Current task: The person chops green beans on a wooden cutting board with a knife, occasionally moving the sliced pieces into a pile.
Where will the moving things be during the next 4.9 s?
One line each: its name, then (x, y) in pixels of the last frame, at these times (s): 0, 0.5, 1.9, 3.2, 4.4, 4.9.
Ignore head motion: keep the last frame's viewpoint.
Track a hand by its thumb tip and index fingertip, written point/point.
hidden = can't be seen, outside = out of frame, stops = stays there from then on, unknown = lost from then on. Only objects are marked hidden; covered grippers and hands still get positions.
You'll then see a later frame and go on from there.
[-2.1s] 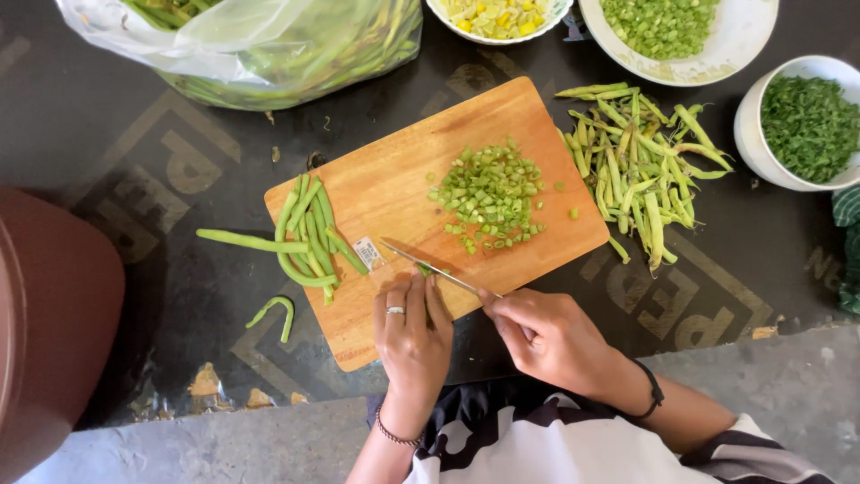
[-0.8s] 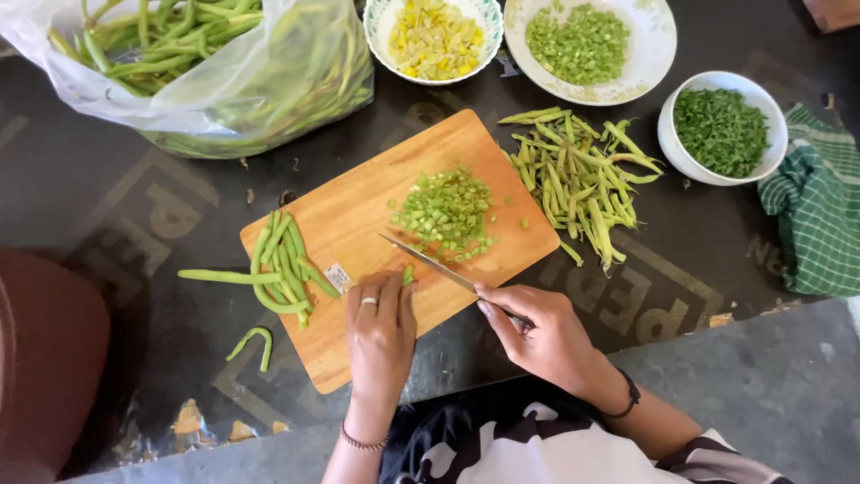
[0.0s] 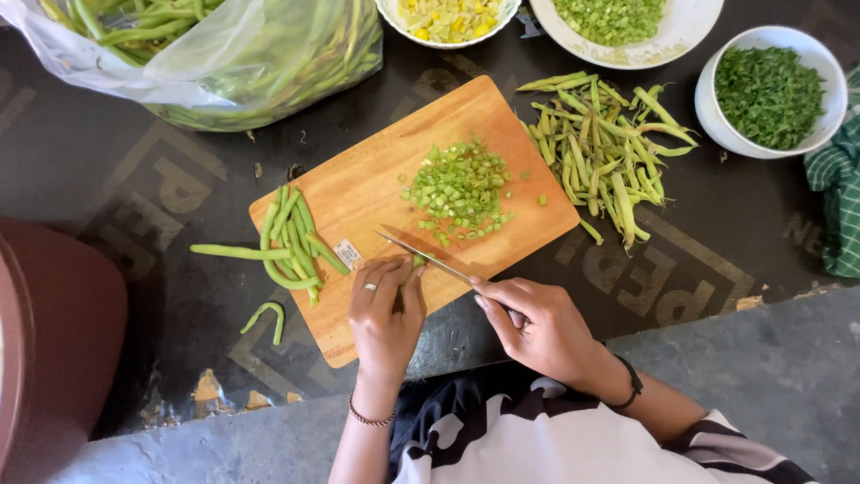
small kitchen knife: (450, 270) (447, 269) (416, 264) (450, 267) (452, 276) (456, 277)
small bunch of green beans: (414, 268) (411, 268) (403, 263) (399, 279) (390, 283) (389, 285)
left hand: (413, 271)/(407, 267) (409, 274)/(406, 269) (408, 274)/(406, 269) (412, 275)/(392, 260) (400, 278)/(382, 270) (404, 280)/(379, 267)
right hand: (484, 305)/(474, 281) (484, 306)/(476, 284) (449, 307)/(430, 272) (479, 301)/(471, 279) (481, 311)/(473, 285) (489, 312)/(481, 288)

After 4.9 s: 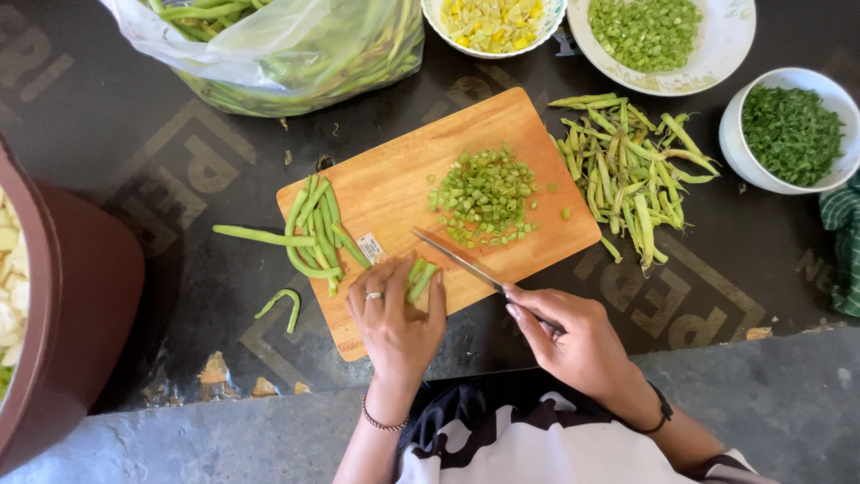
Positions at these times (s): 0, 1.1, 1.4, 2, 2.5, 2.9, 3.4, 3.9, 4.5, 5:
small kitchen knife: (485, 277) (449, 277) (445, 273) (462, 280) (446, 272) (450, 279) (462, 281) (445, 274) (451, 279) (462, 281)
left hand: (434, 275)/(411, 259) (427, 280)/(423, 270) (427, 278)/(423, 269) (429, 281)/(425, 275) (432, 283)/(427, 279) (433, 282)/(428, 276) (432, 280)/(427, 275) (428, 278)/(425, 272) (428, 282)/(425, 276) (427, 285)/(423, 279)
right hand: (514, 314)/(508, 290) (480, 314)/(468, 294) (481, 310)/(462, 286) (494, 317)/(485, 296) (476, 310)/(461, 281) (486, 316)/(468, 289) (496, 318)/(486, 294) (478, 311)/(464, 285) (483, 308)/(469, 291) (492, 315)/(482, 292)

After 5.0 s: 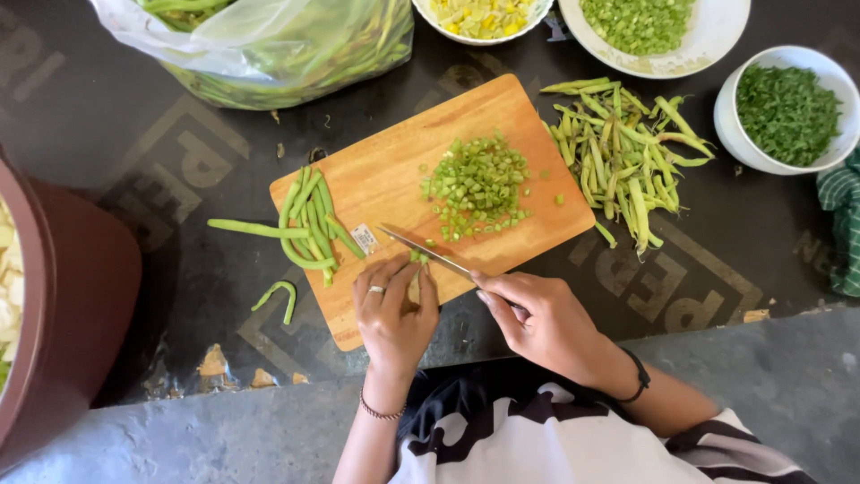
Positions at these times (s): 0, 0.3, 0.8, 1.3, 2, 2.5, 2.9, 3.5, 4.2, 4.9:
small kitchen knife: (454, 266) (450, 267) (437, 253) (423, 254) (424, 258) (420, 254) (421, 258) (445, 253) (427, 260) (445, 246)
small bunch of green beans: (415, 262) (414, 262) (408, 261) (404, 260) (402, 263) (399, 269) (403, 261) (404, 261) (399, 259) (396, 259)
right hand: (484, 299)/(474, 276) (481, 303)/(471, 277) (467, 288)/(457, 267) (456, 289)/(439, 261) (457, 295)/(439, 269) (452, 292)/(443, 271) (451, 295)/(433, 266) (472, 289)/(465, 268) (457, 298)/(448, 272) (483, 284)/(460, 251)

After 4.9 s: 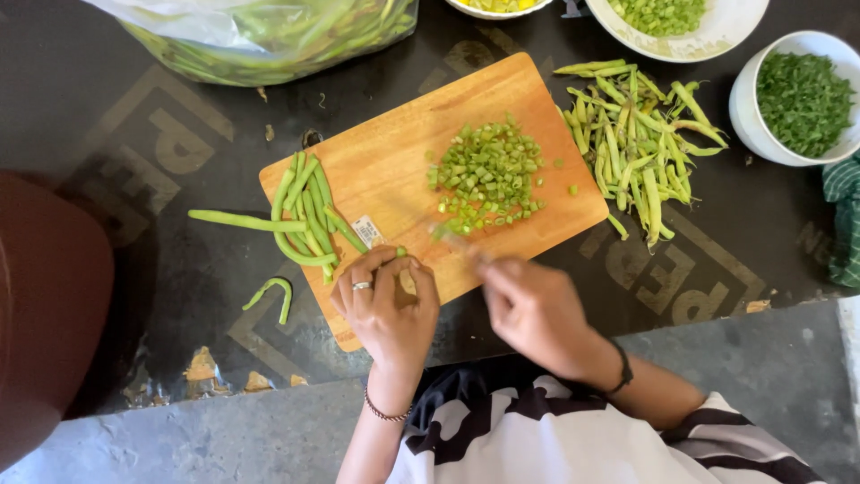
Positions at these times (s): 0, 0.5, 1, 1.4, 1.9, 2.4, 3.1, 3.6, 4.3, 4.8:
small kitchen knife: (454, 241) (453, 248) (478, 236) (466, 240) (468, 241) (474, 236) (461, 264) (457, 266) (427, 254) (446, 266)
small bunch of green beans: (400, 254) (401, 262) (405, 263) (401, 257) (415, 272) (408, 273) (424, 271) (427, 264) (420, 266) (419, 263)
left hand: (410, 263)/(408, 262) (439, 255)/(423, 243) (433, 251)/(425, 249) (434, 249)/(432, 239) (428, 248)/(418, 221) (422, 269)/(408, 254) (426, 273)/(421, 258) (423, 273)/(421, 260) stops
right hand: (493, 281)/(470, 247) (482, 287)/(473, 261) (515, 276)/(497, 254) (498, 285)/(470, 245) (511, 284)/(476, 224) (509, 273)/(496, 221) (483, 306)/(479, 267) (489, 312)/(476, 278) (466, 299)/(440, 262) (479, 305)/(465, 279)

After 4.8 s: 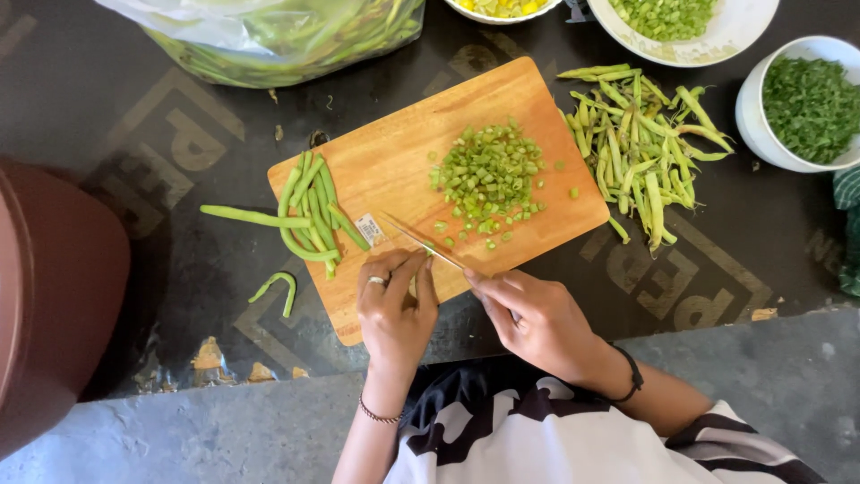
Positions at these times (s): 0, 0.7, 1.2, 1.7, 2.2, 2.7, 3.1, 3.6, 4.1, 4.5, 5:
small kitchen knife: (449, 259) (420, 241) (457, 251) (429, 261) (425, 256) (443, 262) (425, 260) (438, 258) (433, 262) (429, 251) (433, 263)
left hand: (423, 263)/(420, 254) (415, 270)/(419, 258) (413, 270)/(414, 251) (406, 270)/(411, 260) (410, 266)/(408, 259) (411, 268)/(411, 261) (409, 274)/(414, 265) (414, 267)/(412, 261) (412, 269)/(414, 262) (415, 271)/(413, 266) (414, 272)/(415, 271)
right hand: (481, 298)/(468, 272) (450, 278)/(433, 245) (482, 287)/(471, 260) (471, 304)/(451, 276) (464, 291)/(443, 264) (473, 302)/(462, 271) (460, 300)/(439, 266) (467, 293)/(453, 265) (463, 298)/(447, 271) (459, 287)/(444, 257) (462, 299)/(448, 269)

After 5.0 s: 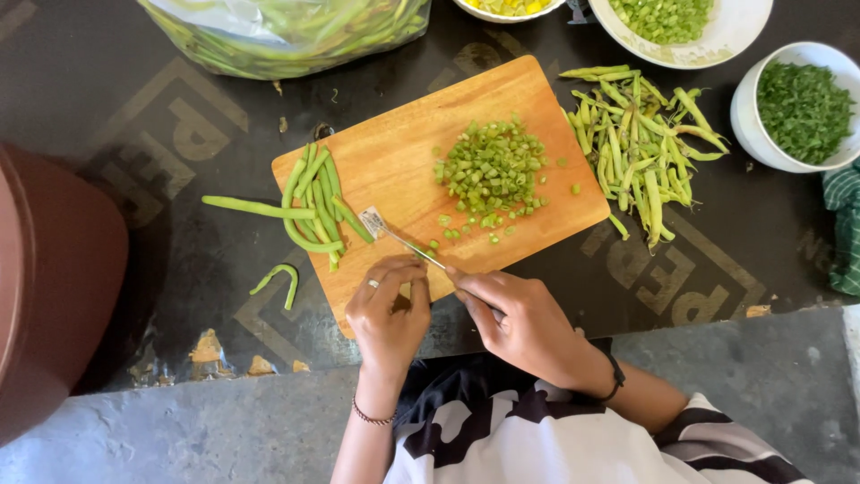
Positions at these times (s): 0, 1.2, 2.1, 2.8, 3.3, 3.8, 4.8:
small kitchen knife: (437, 263) (441, 264) (413, 253) (448, 274) (500, 218) (551, 203) (555, 223)
left hand: (417, 272)/(419, 271) (413, 267)/(407, 263) (413, 266)/(405, 285) (405, 260)/(399, 271) (450, 239)/(452, 240) (517, 238)/(502, 196) (507, 208)/(463, 176)
right hand: (465, 300)/(452, 270) (467, 298)/(456, 273) (449, 298)/(427, 263) (492, 318)/(472, 287) (522, 249)/(517, 220) (578, 246)/(573, 217) (586, 262)/(586, 240)

